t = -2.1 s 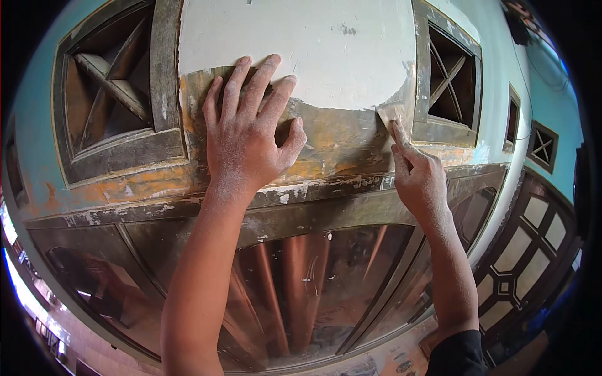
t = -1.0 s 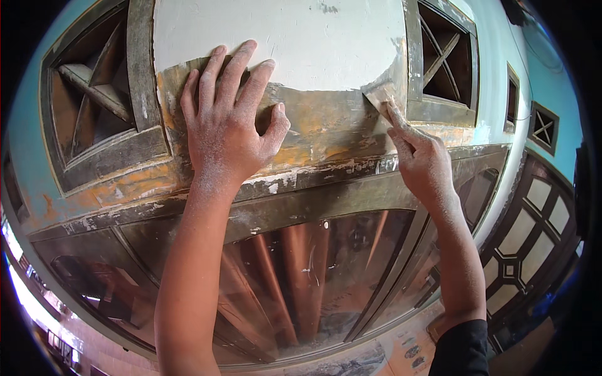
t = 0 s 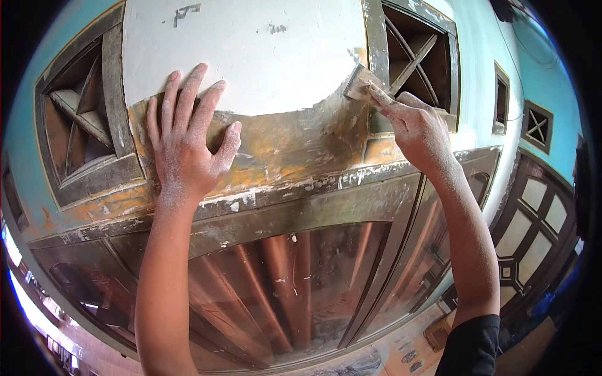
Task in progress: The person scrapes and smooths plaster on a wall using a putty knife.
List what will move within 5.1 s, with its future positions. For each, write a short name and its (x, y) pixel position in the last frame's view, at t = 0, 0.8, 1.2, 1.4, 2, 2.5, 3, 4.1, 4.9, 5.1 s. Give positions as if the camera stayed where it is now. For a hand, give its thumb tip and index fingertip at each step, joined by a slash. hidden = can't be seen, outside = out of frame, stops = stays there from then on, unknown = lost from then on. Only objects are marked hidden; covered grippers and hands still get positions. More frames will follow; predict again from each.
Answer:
metal putty knife: (368, 90) (363, 71) (358, 65) (360, 63) (363, 56) (364, 54) (366, 57) (360, 59) (365, 62) (363, 57)
left hand: (230, 123)/(222, 85) (231, 101)/(214, 59) (228, 99)/(210, 59) (229, 98)/(213, 58) (228, 98)/(213, 58) (228, 99)/(213, 58) (226, 101)/(209, 62) stops
right hand: (389, 114)/(375, 94) (395, 90)/(379, 83) (394, 82)/(371, 69) (397, 81)/(375, 70) (401, 77)/(383, 68) (397, 75)/(378, 63) (396, 73)/(380, 69) (388, 83)/(381, 78) (394, 87)/(386, 84) (393, 81)/(385, 77)

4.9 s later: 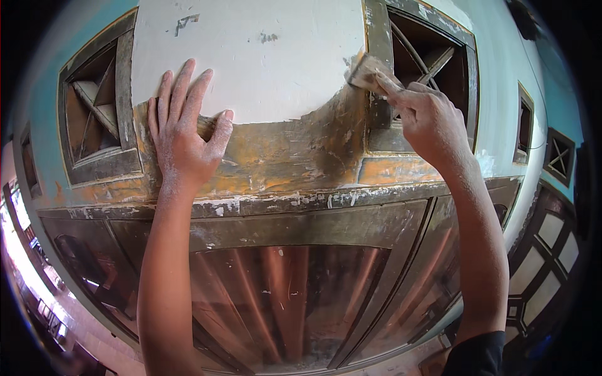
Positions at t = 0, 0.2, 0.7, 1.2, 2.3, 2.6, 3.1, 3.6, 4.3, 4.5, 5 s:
metal putty knife: (373, 76) (371, 70) (373, 69) (373, 73) (376, 80) (381, 78) (379, 74) (382, 75) (385, 65) (385, 61) (385, 58)
right hand: (403, 104)/(396, 101) (402, 97)/(394, 93) (399, 95)/(394, 90) (399, 100)/(391, 98) (384, 110)/(376, 87) (381, 114)/(376, 93) (380, 106)/(381, 110) (385, 103)/(383, 104) (396, 96)/(393, 88) (399, 93)/(393, 81) (405, 94)/(397, 88)

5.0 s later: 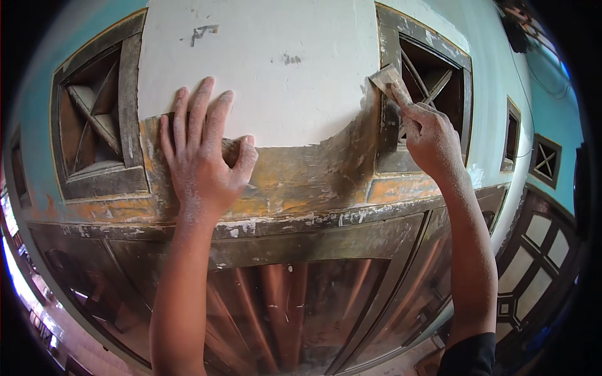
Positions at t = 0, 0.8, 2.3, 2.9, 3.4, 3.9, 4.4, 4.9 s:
right hand: (408, 118)/(400, 112) (408, 117)/(402, 110) (414, 105)/(405, 100) (417, 103)/(405, 99) (414, 102)/(406, 97) stops

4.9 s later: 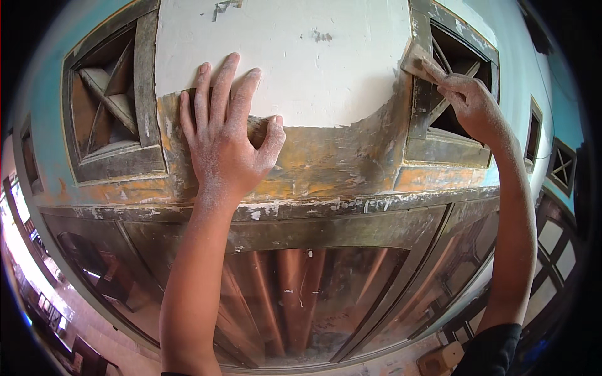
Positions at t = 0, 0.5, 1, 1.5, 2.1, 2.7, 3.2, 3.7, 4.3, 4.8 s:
metal putty knife: (423, 64) (423, 63) (420, 61) (419, 64) (417, 73) (421, 81) (414, 74) stops
right hand: (442, 88)/(439, 82) (443, 87)/(438, 79) (442, 87)/(435, 80) (441, 94)/(433, 86) (439, 104)/(429, 94) (438, 114)/(432, 102) (434, 110)/(425, 101) (433, 112)/(423, 100) (434, 120)/(422, 102) (434, 119)/(410, 81)

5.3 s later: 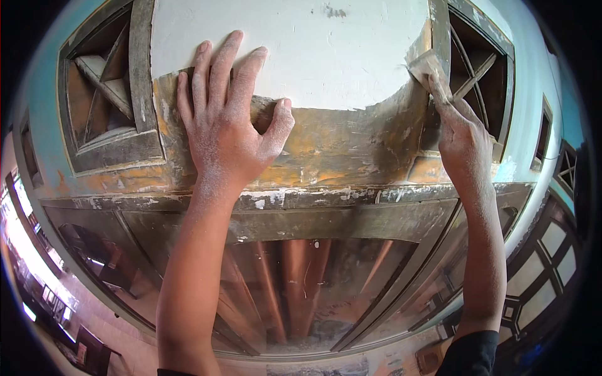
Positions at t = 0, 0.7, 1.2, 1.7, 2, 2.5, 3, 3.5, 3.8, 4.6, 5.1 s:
metal putty knife: (429, 72) (431, 90) (425, 88) (422, 98) (421, 109) (416, 118) (413, 116) (409, 115) (409, 120) (398, 117) (398, 118)
right hand: (450, 122)/(430, 80) (448, 131)/(438, 114) (445, 134)/(429, 94) (431, 149)/(421, 102) (423, 159)/(420, 106) (414, 160)/(415, 110) (411, 156)/(410, 110) (406, 155)/(406, 111) (409, 160)/(407, 115) (399, 158)/(395, 115) (402, 161)/(397, 119)

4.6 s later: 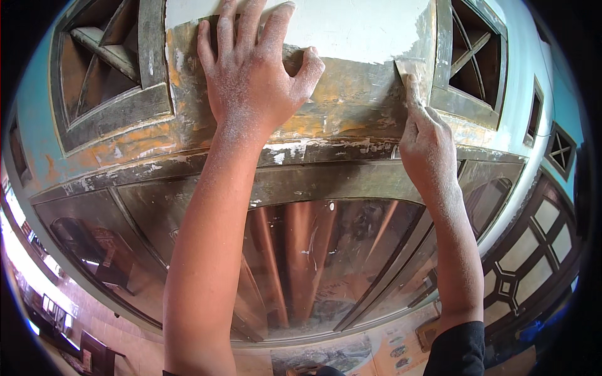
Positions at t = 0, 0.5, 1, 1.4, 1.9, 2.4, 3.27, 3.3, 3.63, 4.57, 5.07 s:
metal putty knife: (411, 78) (411, 80) (407, 80) (401, 80) (402, 82) (396, 82) (389, 84) (389, 85) (386, 90) (382, 86) (399, 83)
left hand: (318, 62)/outside (309, 51)/(297, 9) (309, 53)/(292, 13) (310, 53)/(293, 13) (311, 55)/(294, 16) (311, 55)/(299, 13) (311, 56)/(296, 16) stops
right hand: (413, 116)/(408, 76) (416, 120)/(410, 81) (410, 121)/(404, 83) (403, 124)/(398, 86) (401, 123)/(398, 83) (395, 125)/(390, 86) (385, 131)/(383, 88) (384, 130)/(382, 86) (381, 134)/(382, 89) (376, 133)/(377, 87) (399, 125)/(393, 85)

